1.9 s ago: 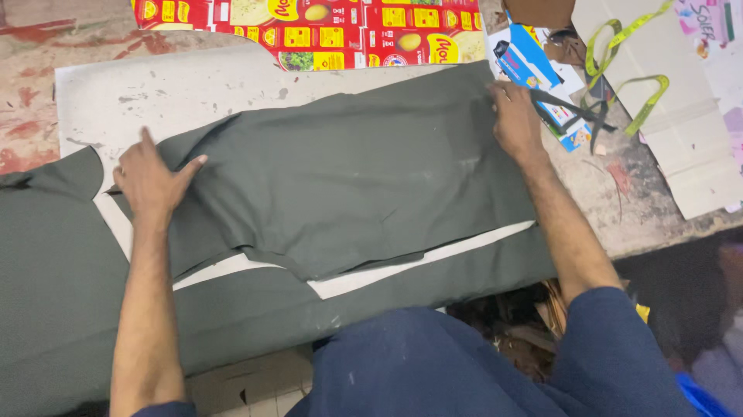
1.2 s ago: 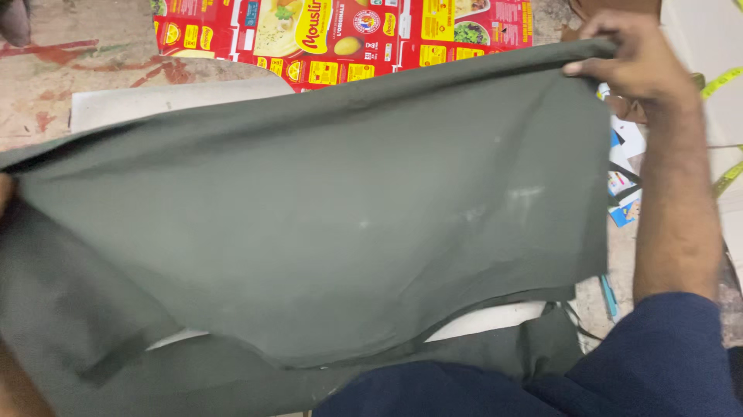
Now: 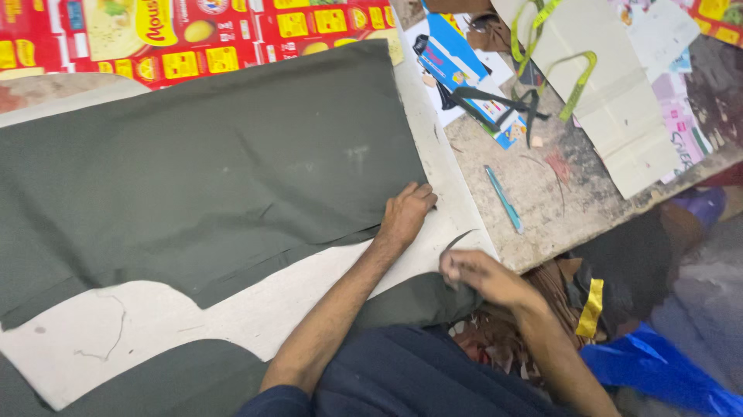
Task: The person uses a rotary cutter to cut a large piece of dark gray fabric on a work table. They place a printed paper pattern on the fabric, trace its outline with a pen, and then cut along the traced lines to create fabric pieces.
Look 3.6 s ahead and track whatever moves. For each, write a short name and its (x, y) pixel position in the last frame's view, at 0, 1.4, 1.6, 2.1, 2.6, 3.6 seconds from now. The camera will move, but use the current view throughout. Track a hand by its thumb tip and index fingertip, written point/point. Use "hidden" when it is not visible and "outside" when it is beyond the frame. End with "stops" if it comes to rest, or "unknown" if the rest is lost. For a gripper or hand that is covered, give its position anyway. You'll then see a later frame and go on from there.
cut dark gray fabric panel: (209, 180) (206, 202) (223, 193) (150, 216) (213, 202) hidden
large dark gray fabric sheet: (174, 388) (174, 388) (174, 388) (174, 388) (174, 388) (37, 411)
left hand: (425, 203)/(431, 198) (67, 316)/(10, 348) (13, 320)/outside outside (129, 184)/(74, 189) (56, 350)/(4, 342)
right hand: (445, 267)/(450, 272) (390, 196)/(409, 182) (396, 187)/(415, 170) (126, 214)/(133, 215) (322, 167)/(321, 156) (418, 260)/(420, 241)

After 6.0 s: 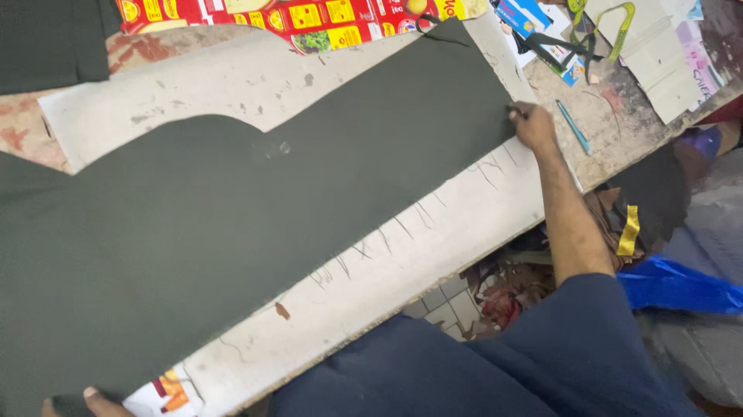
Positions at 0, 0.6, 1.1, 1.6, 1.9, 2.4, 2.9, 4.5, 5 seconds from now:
large dark gray fabric sheet: (221, 237) (204, 189) (218, 197) (233, 225) (238, 215) stops
right hand: (502, 116)/(511, 95) (502, 79)/(512, 72) (541, 90)/(539, 69) (532, 131)/(536, 113) (407, 194)/(421, 153) (496, 85)/(514, 60) (404, 202)/(398, 160) outside outside

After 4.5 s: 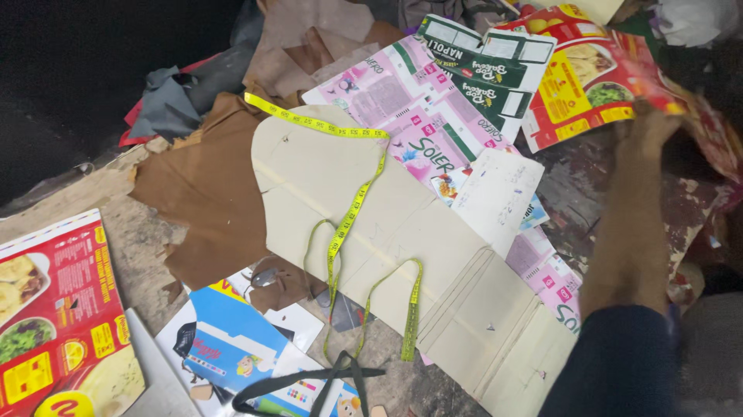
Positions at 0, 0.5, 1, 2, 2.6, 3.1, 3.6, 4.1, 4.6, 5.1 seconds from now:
red and yellow printed paper pattern: (621, 79) (478, 215) outside outside outside outside outside outside outside outside
right hand: (644, 88)/(672, 67) (475, 47)/(491, 11) outside outside outside outside outside outside outside outside

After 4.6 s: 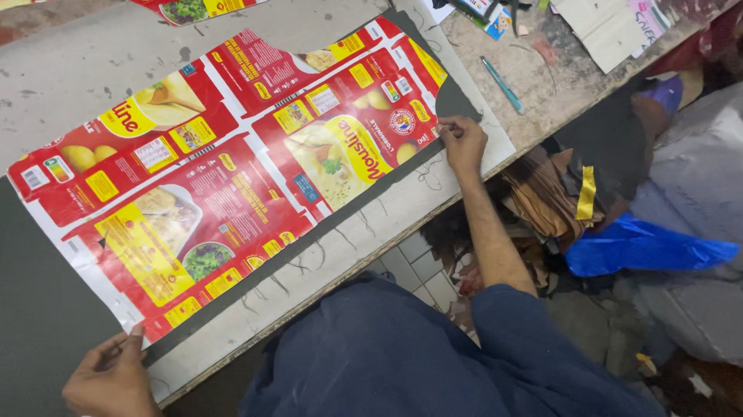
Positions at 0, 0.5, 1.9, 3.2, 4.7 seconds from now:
red and yellow printed paper pattern: (250, 162) (252, 166) (251, 165) (255, 145) (255, 145)
teal cutter knife: (502, 83) (502, 83) (502, 83) (503, 77) (518, 86)
left hand: (140, 332)/(131, 341) (140, 332)/(131, 340) (135, 333)/(125, 339) (390, 142)/(395, 130) (431, 117)/(444, 88)
right hand: (439, 129)/(443, 121) (438, 128)/(441, 122) (437, 130)/(439, 123) (509, 95)/(512, 79) (469, 124)/(465, 106)

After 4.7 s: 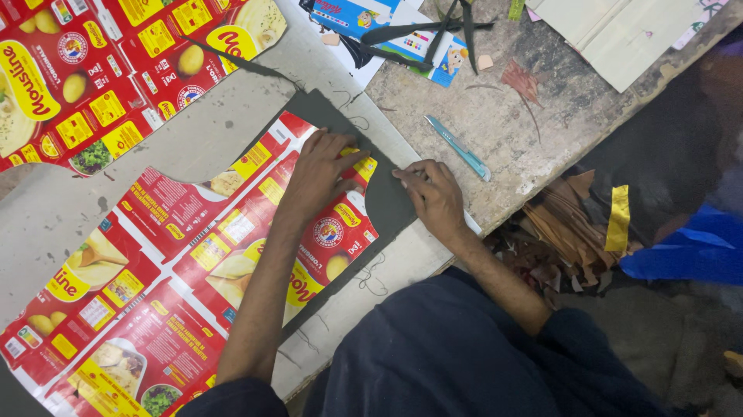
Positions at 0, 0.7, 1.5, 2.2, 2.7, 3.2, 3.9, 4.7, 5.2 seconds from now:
teal cutter knife: (459, 147) (459, 147) (453, 112) (506, 154) (488, 229) (415, 236) (342, 163) (338, 216) (348, 176)
small dark gray fabric corner scrap: hidden hidden hidden hidden hidden hidden hidden (364, 179) (384, 177)
left hand: (357, 190)/(367, 152) (359, 180)/(368, 155) (362, 227)/(360, 159) (356, 211)/(355, 160) (357, 190)/(362, 147) (348, 200)/(358, 148) (343, 160)/(361, 143) (354, 152)/(360, 129) (339, 134)/(344, 102)
right hand: (409, 189)/(396, 173) (421, 176)/(410, 163) (462, 125)/(466, 112) (517, 161)/(524, 158) (491, 220)/(489, 211) (424, 237)/(423, 225) (356, 165)/(359, 156) (350, 218)/(353, 201) (430, 211)/(423, 201)

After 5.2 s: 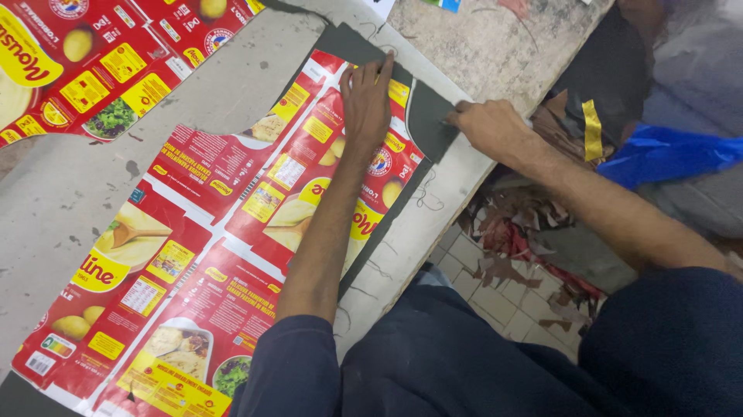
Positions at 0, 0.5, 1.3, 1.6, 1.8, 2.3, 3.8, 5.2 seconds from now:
teal cutter knife: (418, 113) (420, 65) (436, 61) (485, 15) (491, 102) hidden hidden (513, 153)
left hand: (383, 87)/(389, 52) (379, 69)/(372, 17) (370, 108)/(366, 71) (273, 363)/(245, 370) outside outside outside/(211, 412) (226, 415)/(212, 398)
right hand: (486, 139)/(474, 134) (430, 76)/(422, 62) (451, 58)/(436, 57) (495, 23)/(495, 16) (486, 105)/(484, 100) (277, 394)/(255, 413) (355, 282)/(335, 291) (467, 173)/(448, 166)

